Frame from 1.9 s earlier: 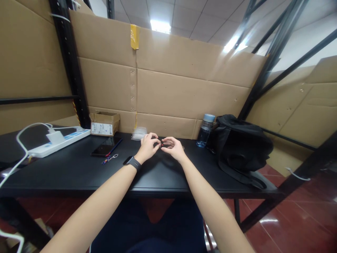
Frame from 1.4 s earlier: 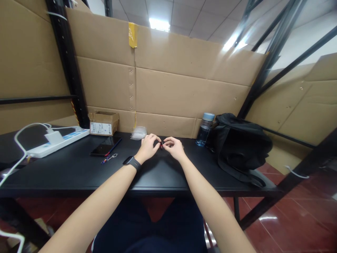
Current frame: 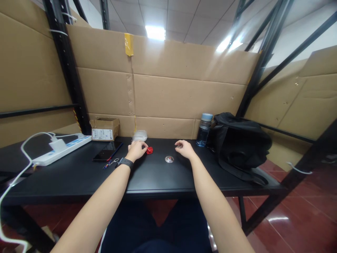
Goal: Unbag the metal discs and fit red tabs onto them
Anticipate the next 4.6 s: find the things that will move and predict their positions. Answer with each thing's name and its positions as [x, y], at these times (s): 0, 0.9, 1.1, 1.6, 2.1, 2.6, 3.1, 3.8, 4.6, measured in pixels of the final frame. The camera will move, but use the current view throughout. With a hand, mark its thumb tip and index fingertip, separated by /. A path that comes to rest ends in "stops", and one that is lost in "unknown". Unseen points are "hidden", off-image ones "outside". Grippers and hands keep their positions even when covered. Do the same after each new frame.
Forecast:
small red tab: hidden hidden hidden hidden hidden [151, 148] [160, 156] [156, 161] [157, 163]
left hand: [147, 148]/[147, 148] [147, 149]/[148, 149] [147, 149]/[148, 150] [148, 149]/[148, 150] [149, 150]/[149, 150] [148, 148]/[148, 149] [156, 154]/[157, 155] [155, 162]/[157, 161] [155, 162]/[161, 162]

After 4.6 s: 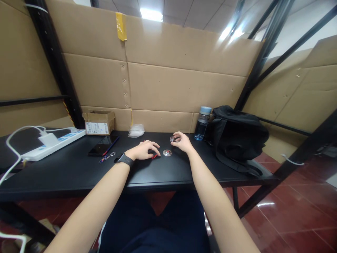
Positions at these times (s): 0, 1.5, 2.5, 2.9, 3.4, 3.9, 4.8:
shiny metal disc: [167, 153] [167, 153] [167, 153] [167, 153] [167, 153] [167, 153] [164, 141]
shiny metal disc: [172, 139] [163, 139] [162, 141] [161, 141] [163, 147] [160, 145] [161, 141]
small red tab: [155, 157] [161, 139] [161, 142] [162, 142] [162, 144] [160, 143] [160, 141]
left hand: [153, 155]/[160, 156] [161, 141]/[162, 141] [160, 141]/[160, 142] [159, 139]/[160, 140] [162, 145]/[162, 145] [159, 144]/[159, 145] [159, 140]/[159, 141]
right hand: [172, 144]/[173, 136] [164, 147]/[164, 135] [162, 143]/[164, 137] [163, 143]/[163, 137] [164, 144]/[162, 138] [163, 150]/[163, 145] [164, 141]/[165, 138]

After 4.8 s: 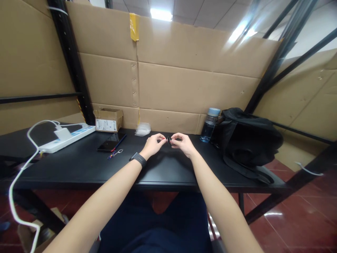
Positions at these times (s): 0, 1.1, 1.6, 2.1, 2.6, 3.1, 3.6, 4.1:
shiny metal disc: [171, 141] [169, 144] [170, 145] [171, 142] [173, 142] [182, 135] [186, 145] hidden
shiny metal disc: [168, 141] [168, 144] [169, 145] [170, 142] [172, 142] [180, 136] [185, 146] hidden
small clear plastic bag: hidden hidden hidden hidden hidden [175, 150] [179, 158] [179, 161]
left hand: [166, 140]/[166, 141] [157, 135]/[157, 136] [148, 137]/[148, 134] [148, 140]/[147, 139] [145, 134]/[146, 129] [170, 156]/[174, 153] [177, 176]/[182, 168] [179, 186]/[186, 172]
right hand: [171, 141]/[172, 139] [169, 143]/[168, 138] [170, 150]/[167, 141] [171, 148]/[169, 137] [172, 147]/[171, 137] [179, 141]/[181, 131] [187, 154]/[185, 142] [191, 174]/[186, 162]

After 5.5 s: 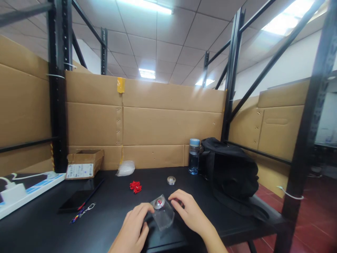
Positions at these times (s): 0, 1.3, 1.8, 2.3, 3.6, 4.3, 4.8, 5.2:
small clear plastic bag: [163, 213] [163, 213] [159, 214] [154, 215] [149, 211] [134, 170] [140, 172] [140, 172]
right hand: [173, 205]/[168, 204] [161, 218]/[158, 211] unknown

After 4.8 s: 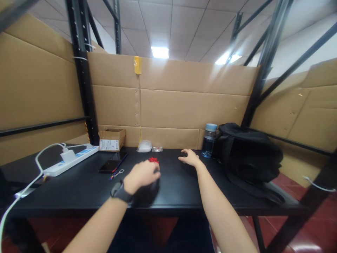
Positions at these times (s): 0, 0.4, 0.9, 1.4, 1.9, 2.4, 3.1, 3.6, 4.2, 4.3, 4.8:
shiny metal disc: [185, 160] [185, 160] [184, 159] [178, 155] [176, 154] [166, 157] [160, 156] [160, 158] stops
small red tab: hidden hidden hidden [157, 163] [156, 157] [157, 157] [159, 156] [158, 158] [161, 158] stops
left hand: [158, 173]/[159, 171] [154, 159]/[153, 158] [157, 164]/[156, 164] [157, 163]/[156, 164] [156, 156]/[157, 156] [158, 157]/[157, 157] [160, 156]/[160, 158] [159, 158]/[160, 159] stops
right hand: [179, 158]/[181, 153] [183, 163]/[183, 156] [183, 161]/[183, 155] [177, 157]/[179, 152] [174, 158]/[176, 153] [165, 162]/[166, 154] [159, 162]/[161, 153] [159, 163]/[161, 154] [164, 156]/[163, 159] [163, 158]/[163, 160] [163, 160]/[163, 161]

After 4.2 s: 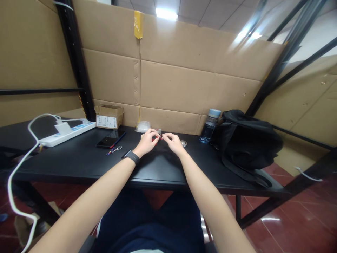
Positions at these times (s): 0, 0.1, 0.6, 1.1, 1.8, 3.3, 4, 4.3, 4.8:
shiny metal disc: [161, 137] [160, 137] [161, 138] [163, 139] [162, 145] [169, 148] stops
small red tab: [159, 138] [159, 139] [160, 139] [161, 139] [165, 144] [171, 145] stops
left hand: [159, 138]/[160, 139] [159, 138]/[159, 139] [160, 138]/[160, 140] [163, 144]/[164, 134] [158, 150]/[162, 138] [154, 147]/[154, 147] [156, 142]/[155, 144] [155, 143]/[155, 145] [156, 146]/[154, 146]
right hand: [163, 136]/[162, 139] [161, 138]/[162, 140] [161, 140]/[161, 141] [165, 140]/[164, 141] [166, 142]/[165, 143] [181, 145]/[182, 139] stops

